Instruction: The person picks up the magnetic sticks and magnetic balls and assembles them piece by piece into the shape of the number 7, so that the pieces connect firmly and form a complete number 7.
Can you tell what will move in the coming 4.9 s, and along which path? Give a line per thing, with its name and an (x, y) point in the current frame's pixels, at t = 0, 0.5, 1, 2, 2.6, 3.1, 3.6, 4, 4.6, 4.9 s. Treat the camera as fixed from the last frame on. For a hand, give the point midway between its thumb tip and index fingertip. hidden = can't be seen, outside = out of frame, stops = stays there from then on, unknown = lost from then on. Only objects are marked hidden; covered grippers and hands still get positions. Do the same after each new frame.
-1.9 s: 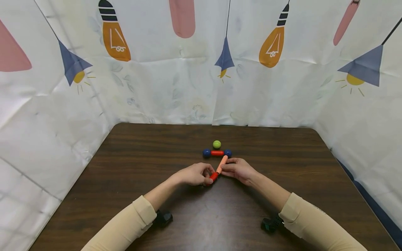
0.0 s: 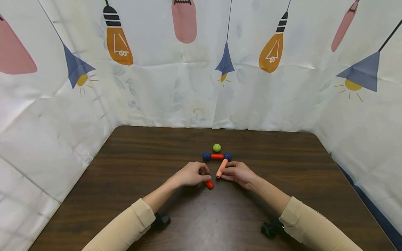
left hand: (204, 178) (204, 182) (203, 182) (202, 185) (201, 187) (202, 186) (205, 186) (206, 186) (209, 185) (210, 183)

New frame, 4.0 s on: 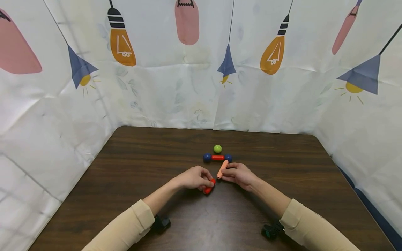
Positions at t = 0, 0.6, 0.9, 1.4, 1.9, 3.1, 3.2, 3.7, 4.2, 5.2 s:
left hand: (207, 186) (210, 185) (211, 184) (211, 183) (211, 182) (212, 182) (211, 181) (208, 163) (208, 148) (213, 145)

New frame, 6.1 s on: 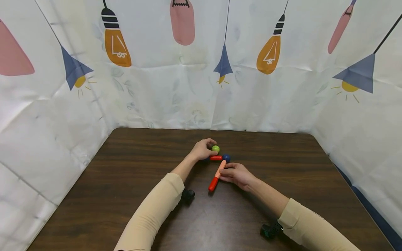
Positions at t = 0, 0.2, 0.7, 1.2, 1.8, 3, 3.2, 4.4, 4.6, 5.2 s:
green magnetic ball: (215, 149) (215, 150) (212, 147) (212, 143) (214, 145) (211, 158) (212, 160) (210, 168) (209, 170) (206, 177)
left hand: (212, 149) (212, 150) (209, 147) (208, 143) (210, 145) (208, 159) (209, 160) (206, 169) (206, 172) (203, 178)

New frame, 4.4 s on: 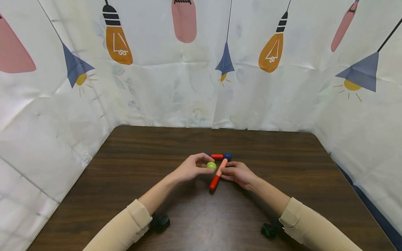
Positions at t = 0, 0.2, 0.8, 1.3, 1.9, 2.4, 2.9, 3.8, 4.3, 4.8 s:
green magnetic ball: (211, 167) (210, 169) (208, 175) (206, 179) (205, 185) (205, 189) stops
left hand: (208, 168) (207, 170) (204, 176) (202, 181) (200, 187) (201, 190) (202, 190) (203, 192) stops

